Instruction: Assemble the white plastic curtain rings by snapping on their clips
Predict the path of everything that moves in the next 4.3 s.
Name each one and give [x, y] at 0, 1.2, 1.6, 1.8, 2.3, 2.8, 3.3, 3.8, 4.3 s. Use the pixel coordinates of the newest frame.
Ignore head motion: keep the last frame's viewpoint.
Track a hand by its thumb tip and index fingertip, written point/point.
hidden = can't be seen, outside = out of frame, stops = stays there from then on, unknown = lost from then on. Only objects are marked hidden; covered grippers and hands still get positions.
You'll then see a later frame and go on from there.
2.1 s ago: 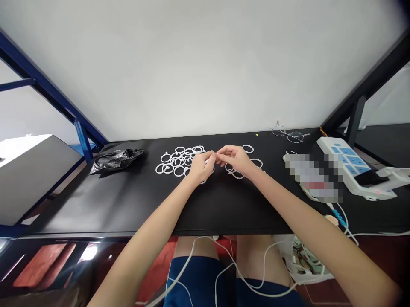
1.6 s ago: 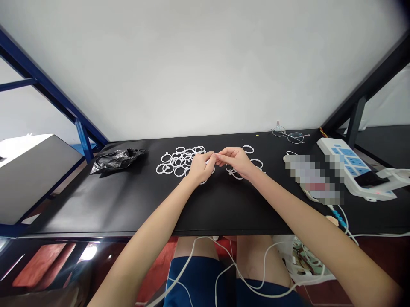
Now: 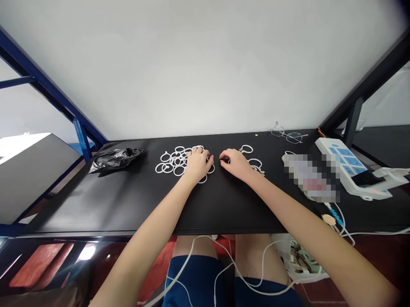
left hand: [212, 156]/[210, 157] [215, 156]/[215, 153] [217, 160]/[220, 157] [218, 159]/[222, 152] [224, 161]/[223, 159] [222, 159]/[222, 158] [221, 161]/[221, 162] [222, 158]/[221, 160] [220, 155]/[221, 155]
right hand: [222, 160]/[220, 161] [224, 156]/[215, 162] [220, 157]/[213, 165] [221, 156]/[215, 164] [227, 153]/[221, 159] [225, 153]/[221, 161] [223, 155]/[218, 163] [224, 155]/[219, 160] [224, 151]/[219, 155]

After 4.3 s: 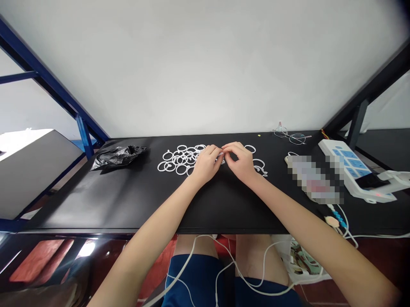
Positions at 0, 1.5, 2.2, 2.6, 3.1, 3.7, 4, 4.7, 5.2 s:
white plastic curtain ring: [222, 152] [201, 142] [214, 146] [214, 147] [216, 148] [218, 146] [217, 146] stops
left hand: [223, 154]/[224, 155] [213, 142]/[208, 146] [223, 150]/[220, 151] [222, 149]/[221, 150] [222, 149]/[224, 149] [222, 146]/[222, 149] [222, 147]/[222, 149] [218, 145]/[217, 142] [219, 146]/[217, 142]
right hand: [228, 151]/[223, 154] [223, 161]/[222, 160] [224, 153]/[221, 145] [224, 153]/[220, 151] [223, 152]/[220, 151] [225, 150]/[223, 150] [223, 150]/[222, 150] stops

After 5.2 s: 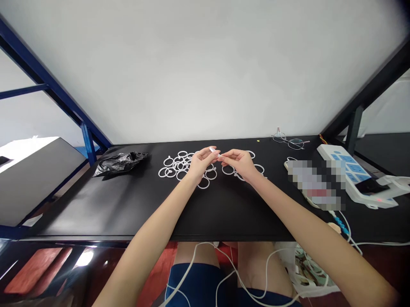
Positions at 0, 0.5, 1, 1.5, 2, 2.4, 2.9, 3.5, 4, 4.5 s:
white plastic curtain ring: [213, 151] [213, 151] [209, 151] [208, 158] hidden hidden hidden hidden hidden hidden
white plastic curtain ring: [228, 169] [228, 169] [228, 169] [228, 169] [228, 169] [235, 173] [233, 172] [221, 160] [218, 164] [218, 160]
left hand: [218, 152]/[217, 148] [218, 152]/[217, 148] [215, 155]/[211, 144] [212, 160]/[207, 152] [212, 161]/[208, 155] [212, 159]/[209, 155] [215, 158]/[217, 158] [224, 165]/[225, 165] [225, 167]/[227, 169] [221, 166]/[224, 170]
right hand: [220, 158]/[222, 157] [221, 158]/[222, 158] [220, 163]/[220, 159] [222, 166]/[222, 164] [225, 165]/[224, 162] [229, 165]/[225, 161] [237, 169]/[229, 168] [224, 158]/[221, 159] [225, 158]/[219, 155] [227, 156]/[221, 152]

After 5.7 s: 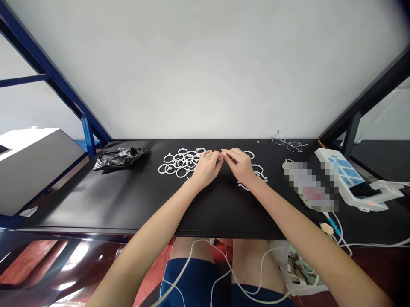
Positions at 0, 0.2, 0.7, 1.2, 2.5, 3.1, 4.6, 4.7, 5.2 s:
white plastic curtain ring: [220, 155] [220, 156] [216, 157] hidden hidden [210, 164] hidden hidden hidden
white plastic curtain ring: [249, 155] [249, 155] [249, 155] [249, 155] [249, 155] hidden [242, 150] [235, 150] [224, 161]
left hand: [220, 160]/[222, 161] [222, 160]/[224, 160] [220, 160]/[220, 152] [218, 162]/[216, 165] [211, 165]/[211, 169] [215, 160]/[212, 163] [219, 159]/[214, 158] [220, 157]/[217, 153] [228, 162]/[227, 154]
right hand: [225, 156]/[219, 151] [226, 155]/[220, 151] [223, 158]/[220, 155] [215, 166]/[212, 166] [213, 168]/[210, 170] [235, 146]/[233, 144] [243, 156]/[244, 156] [235, 157]/[237, 157] [225, 164]/[226, 165]

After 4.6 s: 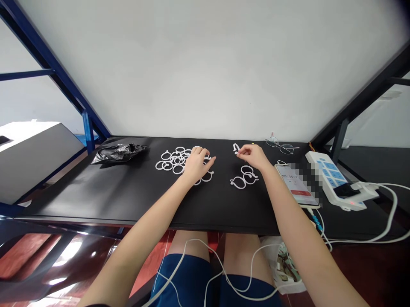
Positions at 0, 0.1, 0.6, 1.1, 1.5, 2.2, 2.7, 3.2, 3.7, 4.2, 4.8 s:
white plastic curtain ring: [236, 149] [230, 149] [219, 158] [219, 163] [220, 168] [218, 160] [218, 160] [215, 159] [212, 159] [208, 163] hidden
left hand: [214, 157]/[209, 156] [215, 155]/[213, 151] [222, 160]/[222, 152] [222, 167]/[225, 156] [222, 177]/[227, 165] [222, 163]/[221, 158] [222, 165]/[216, 161] [223, 164]/[220, 159] [221, 165]/[220, 156] [216, 163]/[215, 163] [212, 163]/[207, 169]
right hand: [237, 156]/[239, 155] [230, 156]/[231, 156] [219, 162]/[220, 163] [226, 159]/[224, 162] [228, 160]/[227, 162] [223, 169]/[218, 166] [225, 160]/[220, 158] [218, 156]/[218, 157] [215, 157]/[214, 158] [210, 163]/[211, 166] [207, 167]/[206, 169]

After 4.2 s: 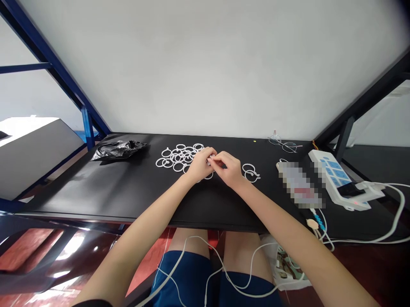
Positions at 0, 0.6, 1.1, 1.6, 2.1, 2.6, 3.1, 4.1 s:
white plastic curtain ring: [249, 168] [249, 168] [249, 168] [249, 168] [247, 166] [241, 151] [247, 142] [228, 147]
white plastic curtain ring: [251, 176] [251, 176] [251, 176] [251, 176] [251, 176] [234, 154] [242, 151] [223, 168]
left hand: [217, 161]/[216, 160] [213, 161]/[208, 166] [214, 161]/[209, 164] [217, 165]/[210, 162] [219, 166]/[211, 159] [219, 166]/[211, 160] [219, 161]/[211, 159] [227, 162]/[224, 152]
right hand: [211, 160]/[212, 164] [208, 164]/[207, 167] [209, 160]/[209, 164] [241, 149]/[245, 150] [246, 165]/[248, 165] [239, 149]/[240, 149] [246, 137]/[249, 139] [226, 147]/[226, 149]

